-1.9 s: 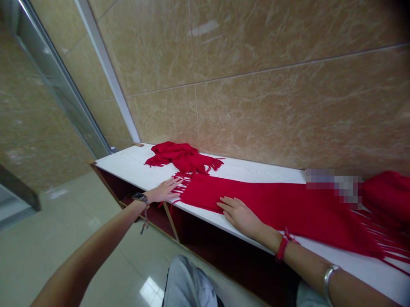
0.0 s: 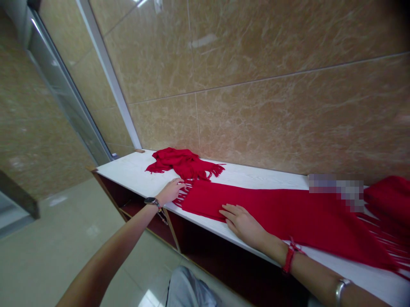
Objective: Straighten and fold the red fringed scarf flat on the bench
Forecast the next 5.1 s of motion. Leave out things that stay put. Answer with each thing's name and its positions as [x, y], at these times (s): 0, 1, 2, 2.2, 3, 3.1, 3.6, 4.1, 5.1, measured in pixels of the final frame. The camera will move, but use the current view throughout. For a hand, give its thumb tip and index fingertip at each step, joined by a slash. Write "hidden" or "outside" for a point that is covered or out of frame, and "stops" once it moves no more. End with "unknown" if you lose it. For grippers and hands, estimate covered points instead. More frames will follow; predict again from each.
left hand: [177, 189]/[186, 190] [185, 187]/[191, 183] [184, 179]/[184, 180] [187, 177]/[190, 176] [202, 204]/[204, 200] [197, 207]/[197, 203] [185, 205]/[196, 203] [189, 200]/[193, 201] [183, 208]/[185, 212]
right hand: [227, 220]/[219, 213] [227, 220]/[219, 212] [225, 221]/[217, 213] [225, 221]/[217, 213] [225, 222]/[218, 213] [225, 221]/[218, 214] [215, 216]/[212, 216] [212, 212]/[211, 214] [215, 220]/[205, 218]

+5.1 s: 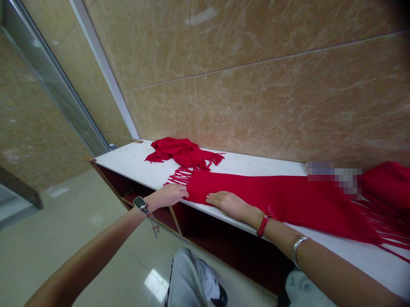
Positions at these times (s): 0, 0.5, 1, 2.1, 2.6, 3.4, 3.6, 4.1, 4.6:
left hand: [183, 194]/[185, 199] [188, 193]/[189, 197] [203, 190]/[207, 182] [203, 191]/[208, 184] [201, 193]/[209, 184] [185, 184]/[189, 189] [192, 188]/[198, 193] [186, 183]/[192, 186] [175, 182]/[178, 184]
right hand: [214, 205]/[204, 203] [214, 208]/[204, 204] [216, 211]/[205, 207] [218, 211]/[209, 201] [221, 201]/[214, 189] [224, 202]/[217, 192] [225, 202]/[217, 192] unknown

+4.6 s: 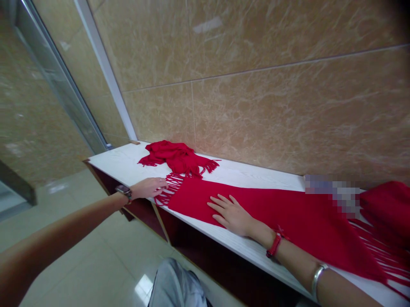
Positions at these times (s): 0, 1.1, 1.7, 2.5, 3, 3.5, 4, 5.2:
red fringed scarf: [268, 215] [268, 215] [263, 215] [264, 213] [259, 213] [253, 213] [236, 207] [243, 206]
left hand: [164, 189]/[168, 191] [187, 199]/[194, 188] [184, 199]/[187, 198] [196, 199]/[201, 188] [210, 196]/[213, 186] [190, 188]/[190, 180] [189, 188]/[193, 180] [219, 185]/[219, 182]

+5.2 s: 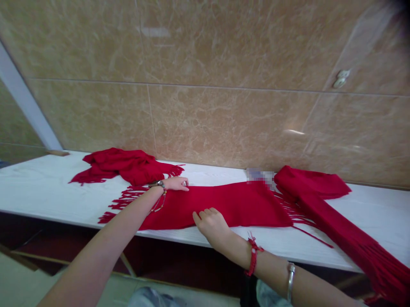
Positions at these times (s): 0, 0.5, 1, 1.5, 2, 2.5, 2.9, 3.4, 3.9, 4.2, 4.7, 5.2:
red fringed scarf: [211, 205] [213, 205] [211, 205] [210, 205] [236, 197] [250, 200] [253, 201] [252, 202] [250, 202] [251, 202] stops
left hand: [187, 190]/[187, 188] [193, 189]/[193, 188] [189, 189]/[188, 188] [192, 184]/[188, 185] [240, 161]/[236, 162] [261, 177]/[255, 178] [257, 175]/[256, 176] [255, 174]/[255, 171] [240, 196]/[241, 186] [246, 210]/[247, 198] [242, 212]/[245, 210] [243, 205]/[246, 207]
right hand: [198, 221]/[195, 218] [201, 219]/[201, 223] [190, 221]/[191, 225] [190, 216]/[190, 219] [266, 200]/[251, 188] [281, 215]/[270, 206] [288, 212]/[279, 204] [268, 202]/[266, 186] [248, 198]/[245, 185] [249, 196]/[247, 185] [265, 219]/[258, 208] [274, 212]/[267, 211]

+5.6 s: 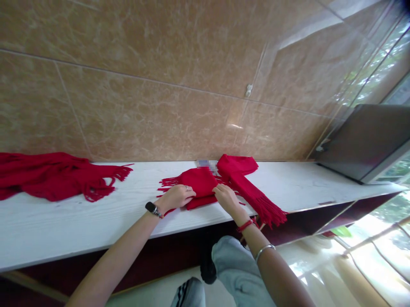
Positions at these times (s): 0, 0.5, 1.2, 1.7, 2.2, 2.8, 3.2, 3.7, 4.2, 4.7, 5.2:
left hand: [192, 198]/[194, 199] [191, 198]/[195, 199] [190, 198]/[194, 199] [190, 198]/[193, 200] [188, 200]/[194, 201] [187, 201]/[192, 207] [192, 203]/[195, 203] [190, 201]/[193, 205] [189, 203]/[193, 206] [199, 191]/[196, 180] [197, 190]/[188, 179]
right hand: [216, 192]/[213, 195] [218, 190]/[214, 193] [219, 192]/[216, 193] [219, 194]/[217, 195] [221, 194]/[217, 193] [221, 195]/[217, 197] [220, 197]/[215, 195] [218, 195]/[216, 199] [219, 198]/[215, 198] [203, 176]/[199, 170] [201, 179]/[203, 171]

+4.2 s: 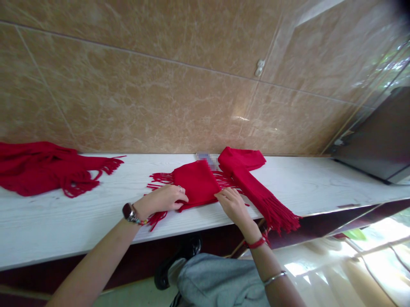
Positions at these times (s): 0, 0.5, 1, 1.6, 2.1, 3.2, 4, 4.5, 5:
left hand: [182, 203]/[187, 206] [194, 188]/[192, 175] [192, 186]/[184, 173] [189, 182]/[189, 173] [186, 181]/[190, 174] [187, 170]/[188, 168] [188, 173]/[190, 172] [175, 169]/[175, 163] [192, 183]/[189, 173]
right hand: [218, 197]/[214, 197] [200, 171]/[196, 164] [198, 174]/[202, 166] [195, 177]/[193, 172] [196, 174]/[192, 173] [196, 172]/[192, 166] [196, 172]/[194, 171] [204, 163]/[198, 158] [198, 173]/[197, 165]

